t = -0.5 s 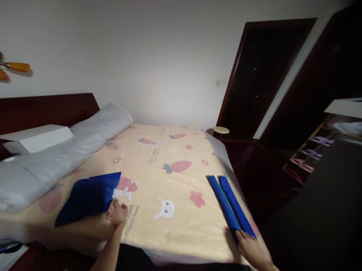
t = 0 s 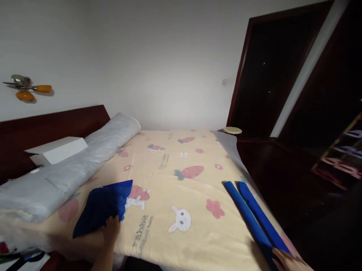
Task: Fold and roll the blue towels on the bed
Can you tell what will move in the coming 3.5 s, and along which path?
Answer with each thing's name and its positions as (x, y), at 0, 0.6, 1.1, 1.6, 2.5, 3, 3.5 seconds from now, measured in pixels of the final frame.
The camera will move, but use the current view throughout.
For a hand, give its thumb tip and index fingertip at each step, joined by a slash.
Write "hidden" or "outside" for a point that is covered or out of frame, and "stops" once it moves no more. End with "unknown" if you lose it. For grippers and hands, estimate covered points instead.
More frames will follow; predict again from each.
blue towel with white tag: (105, 205) (142, 201) (188, 219) (194, 219) (188, 222) (184, 231) (182, 229)
left hand: (117, 221)/(119, 220) (146, 185)/(147, 187) (171, 215)/(171, 211) (182, 216)/(177, 220) (161, 204)/(161, 208) (136, 211)/(133, 208) (151, 212)/(154, 208)

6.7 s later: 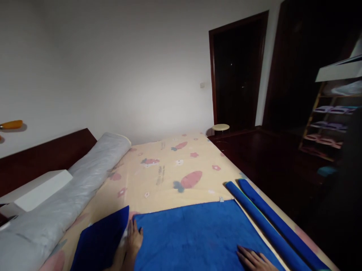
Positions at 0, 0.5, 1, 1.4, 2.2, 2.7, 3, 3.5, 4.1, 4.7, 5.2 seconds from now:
left hand: (139, 230)/(136, 222) (169, 255)/(167, 239) unknown

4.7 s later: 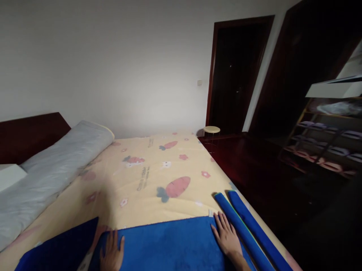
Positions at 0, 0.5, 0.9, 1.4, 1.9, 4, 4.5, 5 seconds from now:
blue towel with white tag: (167, 248) (167, 248) (167, 248) (167, 248) (167, 248) (167, 248) (169, 252) (176, 221)
left hand: (121, 241)/(117, 230) (113, 238)/(108, 229) (166, 240)/(167, 225) (112, 240)/(104, 233) unknown
right hand: (210, 226)/(214, 214) (212, 225)/(216, 213) (173, 242)/(169, 227) (212, 228)/(220, 216) (202, 226)/(207, 216) (146, 238)/(147, 227) outside/(164, 256) (237, 252)/(236, 239)

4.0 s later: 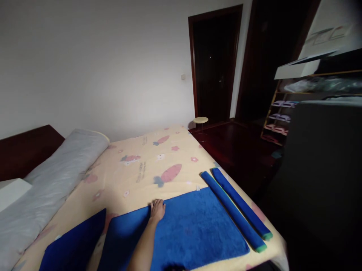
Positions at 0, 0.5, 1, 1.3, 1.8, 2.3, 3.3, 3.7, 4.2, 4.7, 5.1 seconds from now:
blue towel with white tag: (173, 230) (171, 227) (168, 201) (153, 201) (152, 222) (150, 217) (152, 218) (156, 213) (153, 185) (171, 223) (174, 230)
right hand: (147, 213)/(147, 205) (161, 233)/(161, 221) (196, 193)/(199, 189) (188, 163)/(188, 154) (182, 178)/(181, 162) (182, 173)/(184, 169) (185, 174)/(189, 174) (183, 173)/(187, 172) (180, 160)/(180, 161) (207, 236)/(207, 239) (217, 254)/(216, 259)

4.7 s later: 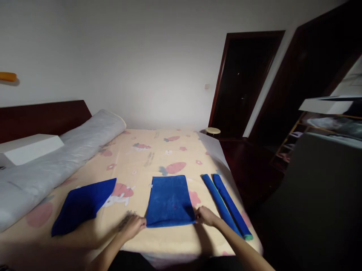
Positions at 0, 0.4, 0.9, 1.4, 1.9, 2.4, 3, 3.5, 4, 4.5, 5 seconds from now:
blue towel with white tag: (170, 201) (170, 209) stops
left hand: (146, 227)/(145, 232) (143, 238)/(145, 241) (157, 216)/(160, 213) (159, 231)/(156, 217) (167, 220)/(169, 207) (160, 223)/(153, 211) (159, 222)/(156, 209) (163, 220)/(162, 209) (165, 215)/(168, 205) (162, 213)/(162, 202) (159, 207)/(159, 198)
right hand: (197, 218)/(196, 221) (201, 235)/(199, 238) (184, 220)/(180, 217) (181, 231)/(186, 218) (173, 220)/(171, 208) (178, 222)/(183, 211) (179, 221)/(183, 210) (173, 219)/(174, 209) (168, 216)/(166, 206) (176, 212)/(176, 202) (181, 204)/(182, 196)

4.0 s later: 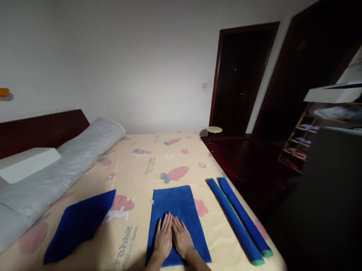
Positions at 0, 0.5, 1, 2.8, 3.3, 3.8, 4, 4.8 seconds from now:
left hand: (169, 230)/(172, 218) (166, 228)/(165, 215) (163, 221)/(162, 210) (164, 201)/(161, 193) unknown
right hand: (173, 232)/(170, 219) (181, 226)/(181, 214) (186, 216)/(187, 206) (181, 200)/(183, 191) (181, 238)/(177, 227) (198, 256)/(193, 239) (203, 260)/(197, 247) (207, 250)/(207, 250)

